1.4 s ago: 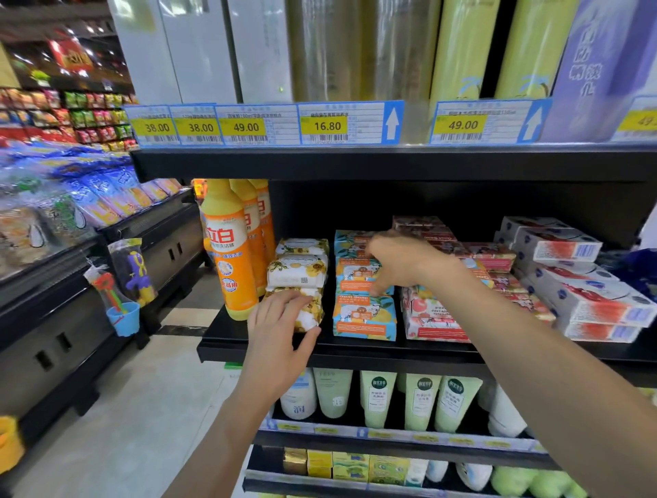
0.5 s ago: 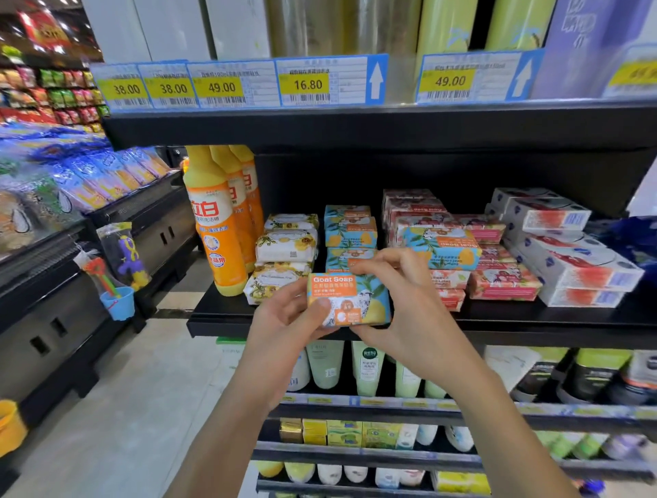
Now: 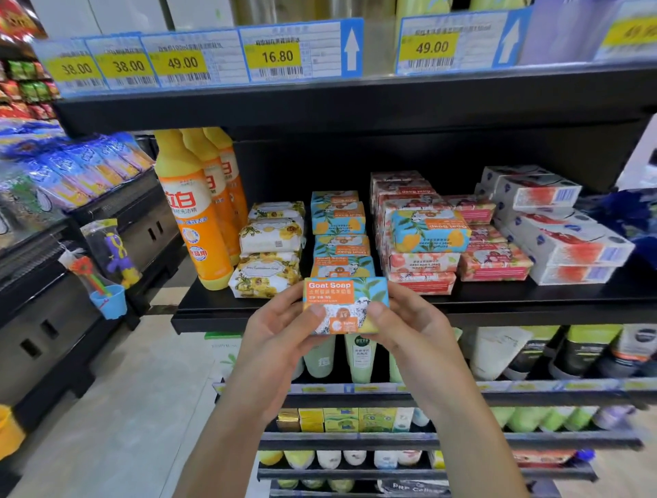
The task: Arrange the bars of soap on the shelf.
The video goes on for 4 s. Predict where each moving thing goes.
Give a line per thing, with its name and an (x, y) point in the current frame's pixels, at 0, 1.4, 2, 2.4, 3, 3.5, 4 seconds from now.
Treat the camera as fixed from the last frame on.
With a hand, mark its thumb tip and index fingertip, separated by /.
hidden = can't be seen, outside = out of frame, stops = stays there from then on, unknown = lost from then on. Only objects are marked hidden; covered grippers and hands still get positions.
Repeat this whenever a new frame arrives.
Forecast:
blue and orange Goat Soap bar: (346, 305) (358, 320) (354, 327) (345, 316) (334, 307) (326, 312) (324, 313)
left hand: (321, 311)/(322, 286) (336, 319)/(331, 302) (331, 330)/(318, 302) (294, 305)/(327, 315) (303, 317)/(310, 289) (287, 296)/(313, 301) (296, 310)/(307, 304)
right hand: (371, 310)/(368, 285) (381, 322)/(379, 302) (368, 339)/(377, 303) (366, 337)/(373, 283) (354, 304)/(357, 285) (342, 328)/(354, 288) (331, 334)/(349, 292)

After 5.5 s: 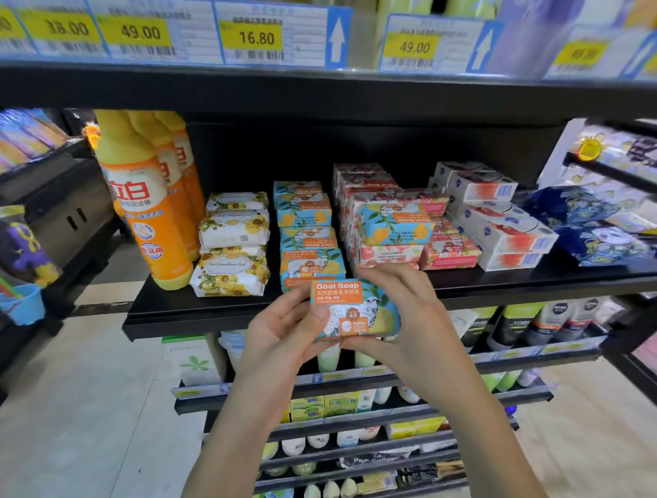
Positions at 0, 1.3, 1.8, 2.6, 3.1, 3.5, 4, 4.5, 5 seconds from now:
blue and orange Goat Soap bar: (354, 307) (437, 213) (444, 220) stops
blue and orange Goat Soap bar: (313, 266) (313, 266) (313, 266) (308, 273) (308, 285) (310, 295) (320, 299) (327, 295) (329, 298)
left hand: (326, 311)/(324, 285) (262, 288)/(259, 261) (263, 288)/(260, 260) (258, 290)/(250, 259) (280, 289)/(261, 263) (279, 297)/(276, 278) (292, 301)/(287, 275) (290, 287)/(308, 293) (300, 301)/(305, 291)
right hand: (340, 343)/(357, 269) (428, 234)/(429, 197) (406, 188)/(401, 151) (300, 299)/(305, 253) (303, 316)/(291, 256) (310, 319)/(325, 245) (346, 302)/(342, 274) (349, 309)/(354, 270) (349, 294)/(349, 279)

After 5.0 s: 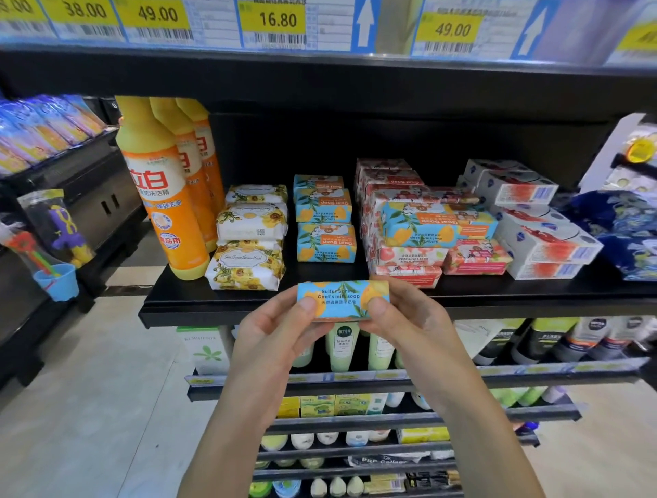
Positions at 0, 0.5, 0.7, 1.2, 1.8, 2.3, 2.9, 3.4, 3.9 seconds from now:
blue and orange Goat Soap bar: (343, 301) (352, 310) (356, 309) (353, 314) (351, 320) (349, 313) (350, 319) (347, 316) (339, 310)
left hand: (312, 303)/(319, 292) (328, 311)/(319, 282) (323, 307)/(321, 281) (324, 320)/(333, 302) (326, 329)/(322, 292) (314, 315)/(333, 309) (328, 330)/(322, 295) (317, 322)/(314, 283) (310, 318)/(314, 296)
right hand: (364, 299)/(366, 282) (376, 314)/(374, 290) (378, 326)/(383, 282) (376, 341)/(383, 277) (376, 319)/(373, 294) (375, 333)/(378, 289) (377, 317)/(368, 301) (367, 337)/(374, 288) (354, 346)/(362, 279)

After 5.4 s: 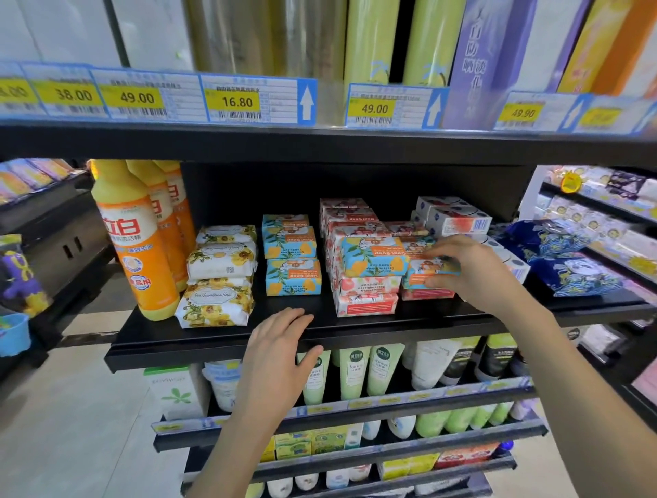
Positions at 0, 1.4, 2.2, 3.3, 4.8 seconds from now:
blue and orange Goat Soap bar: (294, 276) (287, 286) (275, 330) (296, 340) (298, 346)
left hand: (319, 348)/(308, 316) (267, 363)/(264, 331) (258, 333)/(248, 306) (270, 343)/(264, 312) (270, 352)/(268, 324)
right hand: (427, 287)/(426, 253) (282, 305)/(284, 267) (267, 360)/(261, 301) (320, 342)/(321, 310) (319, 352)/(321, 326)

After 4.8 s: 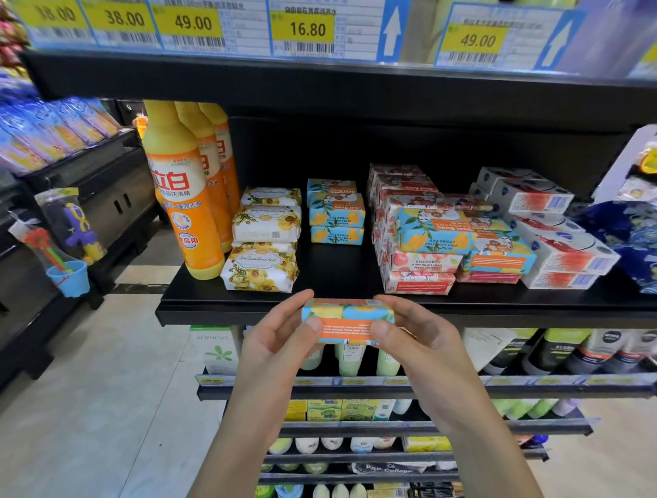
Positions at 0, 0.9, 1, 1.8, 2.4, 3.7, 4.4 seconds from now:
blue and orange Goat Soap bar: (348, 321) (345, 325) (346, 326) (347, 320) (350, 326) (382, 300) (517, 205)
left hand: (319, 326)/(315, 295) (323, 322)/(321, 306) (323, 322)/(318, 305) (311, 317)/(326, 316) (323, 334)/(318, 305) (355, 304)/(354, 281) (391, 313)/(362, 272)
right hand: (372, 331)/(372, 303) (369, 329)/(374, 291) (375, 328)/(370, 301) (372, 343)/(375, 302) (373, 324)/(367, 304) (368, 329)/(385, 252) (500, 233)/(520, 181)

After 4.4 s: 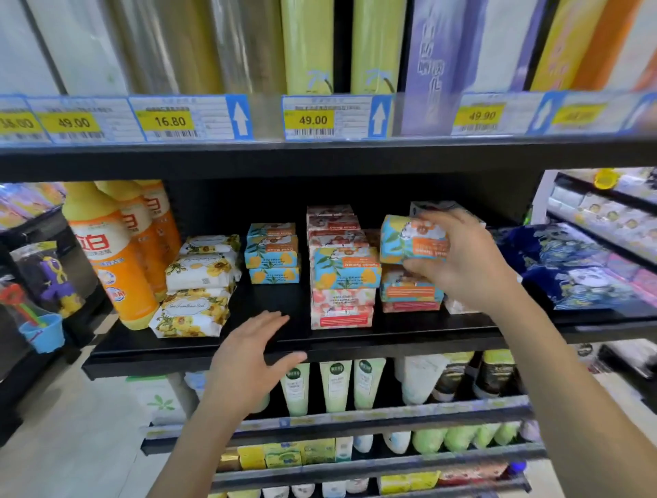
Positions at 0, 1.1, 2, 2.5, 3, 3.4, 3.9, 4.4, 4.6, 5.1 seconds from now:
blue and orange Goat Soap bar: (272, 252) (272, 250) (260, 242) (284, 307) (305, 326) (308, 341) (311, 343) (318, 347) (322, 350) (328, 349)
left hand: (308, 349)/(290, 310) (309, 352)/(292, 308) (308, 348)/(290, 306) (251, 310)/(264, 301) (277, 335)/(286, 315) (280, 348)/(281, 321) (282, 345)/(298, 336) (295, 357)/(291, 328) (301, 363)/(294, 327) (298, 357)/(308, 342)
right hand: (404, 265)/(419, 217) (278, 256)/(281, 222) (274, 260)/(263, 221) (301, 330)/(280, 273) (326, 339)/(327, 289) (332, 351)/(331, 311) (330, 367)/(335, 323) (340, 354)/(333, 332) (342, 359)/(340, 328) (347, 377)/(351, 318)

